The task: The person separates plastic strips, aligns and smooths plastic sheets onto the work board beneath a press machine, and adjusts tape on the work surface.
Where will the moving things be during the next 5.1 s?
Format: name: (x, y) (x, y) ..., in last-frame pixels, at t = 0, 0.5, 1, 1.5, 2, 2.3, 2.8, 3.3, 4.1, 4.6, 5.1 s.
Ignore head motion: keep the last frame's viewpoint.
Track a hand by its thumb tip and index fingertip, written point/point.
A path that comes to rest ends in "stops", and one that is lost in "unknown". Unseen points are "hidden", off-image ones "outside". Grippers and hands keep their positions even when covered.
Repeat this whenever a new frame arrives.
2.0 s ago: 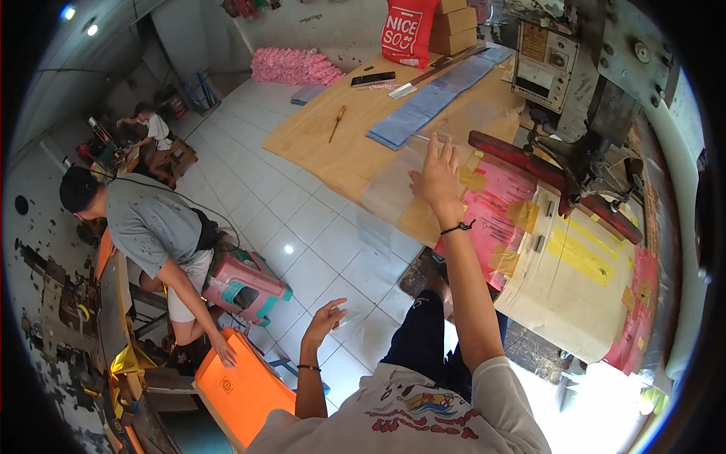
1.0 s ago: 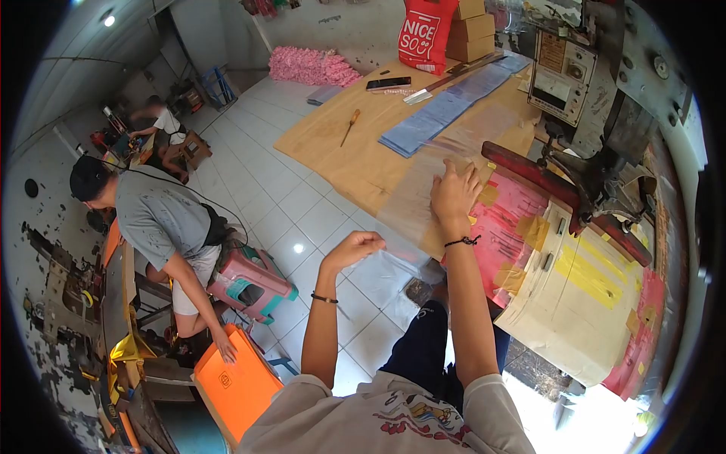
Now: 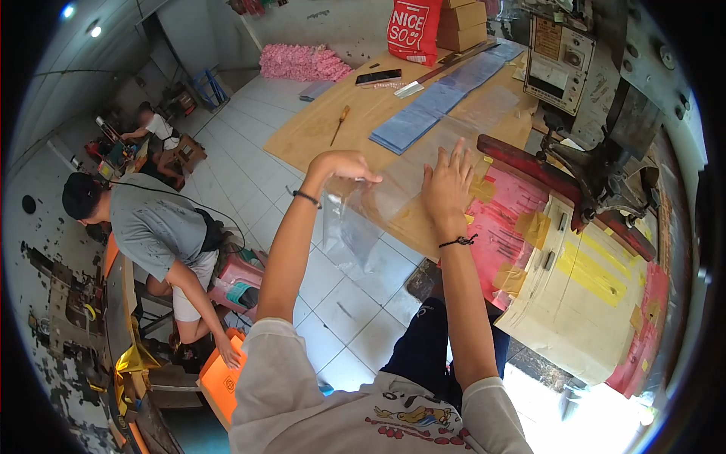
clear plastic sheet: (352, 230) (368, 231) (379, 267) (374, 289) (372, 314) (376, 301) (326, 311) (372, 370) (376, 399) (431, 375) (528, 344)
left hand: (380, 182)/(365, 190) (379, 177)/(368, 160) (386, 237)/(380, 210) (378, 240)/(370, 213) (378, 307)/(382, 289) (361, 272)/(348, 280) (176, 207)/(193, 242) (110, 256)/(127, 260) (159, 264)/(178, 268) (275, 273)/(277, 271) (442, 339)/(443, 324)
right hand: (427, 166)/(442, 150) (423, 170)/(434, 159) (417, 181)/(416, 171) (401, 298)/(399, 286) (378, 310)/(387, 283) (371, 323)/(379, 308) (421, 367)/(433, 360) (533, 402)/(539, 398) unknown

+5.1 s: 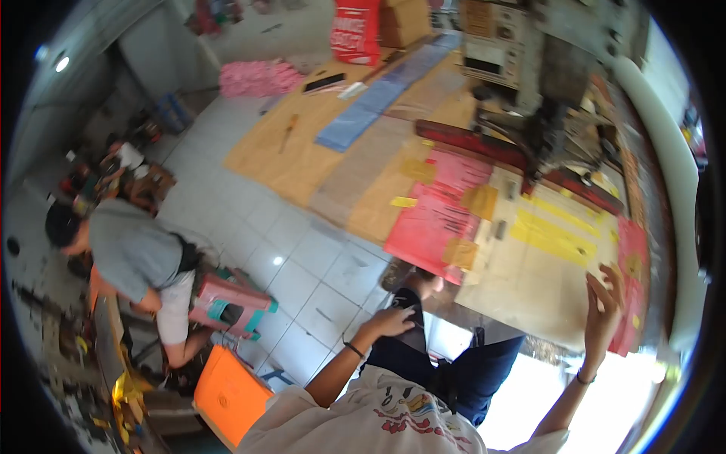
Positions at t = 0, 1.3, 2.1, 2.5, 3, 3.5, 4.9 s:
clear plastic sheet: (499, 318) (544, 269) (535, 272) (528, 260) (522, 257) (518, 254) (524, 260)
left hand: (413, 326)/(413, 312) (521, 312)/(535, 279) (518, 288)/(522, 258) (510, 264)/(514, 232) (506, 258)/(511, 231) (498, 246)/(492, 208) (500, 260)/(508, 210)
right hand: (593, 289)/(591, 276) (541, 261)/(559, 229) (528, 235)/(536, 210) (521, 212)/(530, 191) (517, 205)/(527, 184) unknown

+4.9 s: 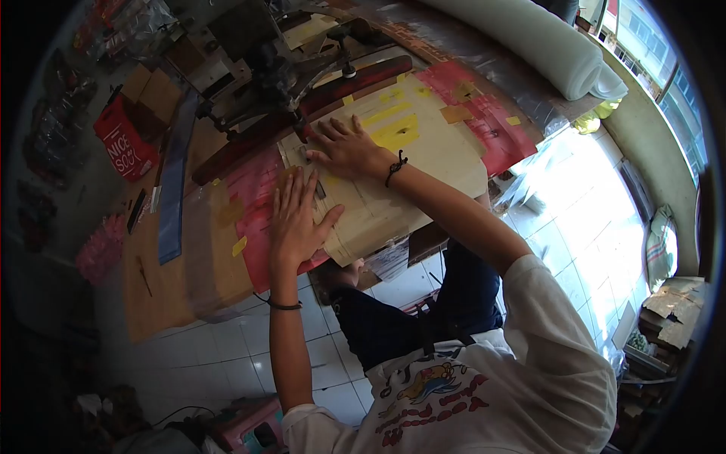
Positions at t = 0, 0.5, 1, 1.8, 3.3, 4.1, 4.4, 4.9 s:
clear plastic sheet: (363, 187) (356, 189) (358, 174) (360, 165) (352, 181) (361, 176) (358, 179) (357, 180)
right hand: (308, 158)/(313, 133) (313, 158)/(317, 134) (420, 98)/(416, 94) (404, 66)/(406, 57) (408, 63)/(399, 61) (425, 52)/(412, 46) (380, 117)/(372, 110) (321, 153)/(315, 135)

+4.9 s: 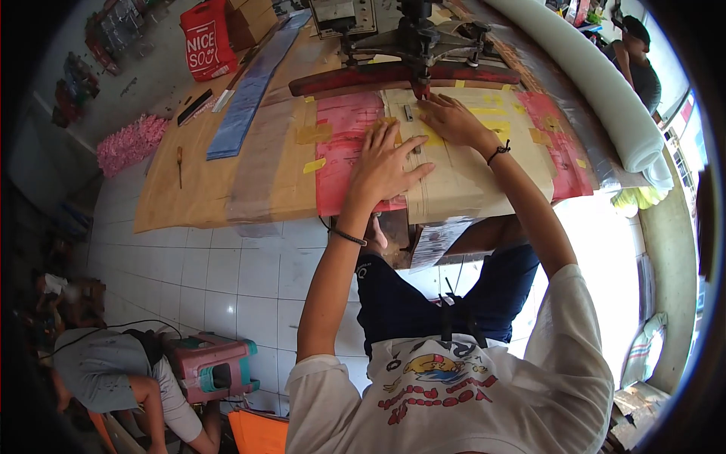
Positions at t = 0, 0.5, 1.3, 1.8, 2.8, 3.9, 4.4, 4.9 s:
left hand: (430, 166)/(421, 137) (428, 165)/(421, 137) (424, 160)/(421, 138) (424, 161)/(421, 137) (427, 207)/(421, 181) (429, 213)/(423, 189) stops
right hand: (423, 117)/(420, 101) (423, 113)/(418, 98) (431, 122)/(424, 107) (464, 157)/(459, 142) (472, 184)/(473, 165) (476, 178)/(475, 167) stops

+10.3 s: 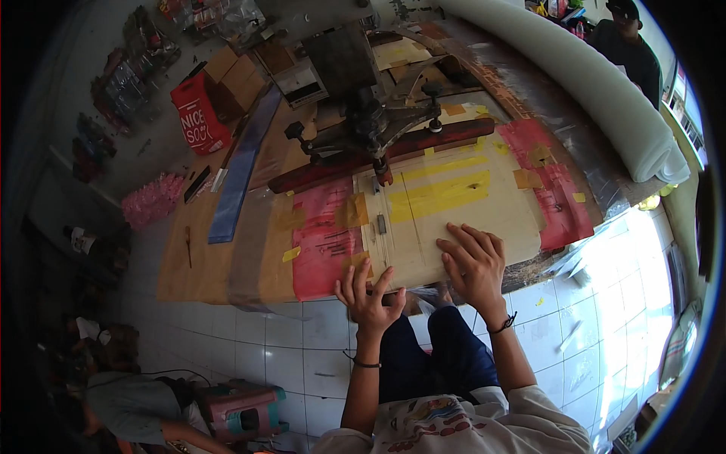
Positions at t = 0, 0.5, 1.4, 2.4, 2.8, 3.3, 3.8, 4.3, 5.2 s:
clear plastic sheet: (417, 224) (416, 225) (415, 227) (418, 227) (414, 235) (418, 235) (416, 251) (417, 244) (422, 233)
right hand: (446, 255)/(444, 243) (448, 254)/(445, 243) (448, 253)/(443, 243) (447, 254)/(443, 244) (420, 214)/(420, 201) (395, 211)/(395, 183) (413, 275)/(411, 254) (418, 225)/(419, 195) (434, 204)/(425, 174)

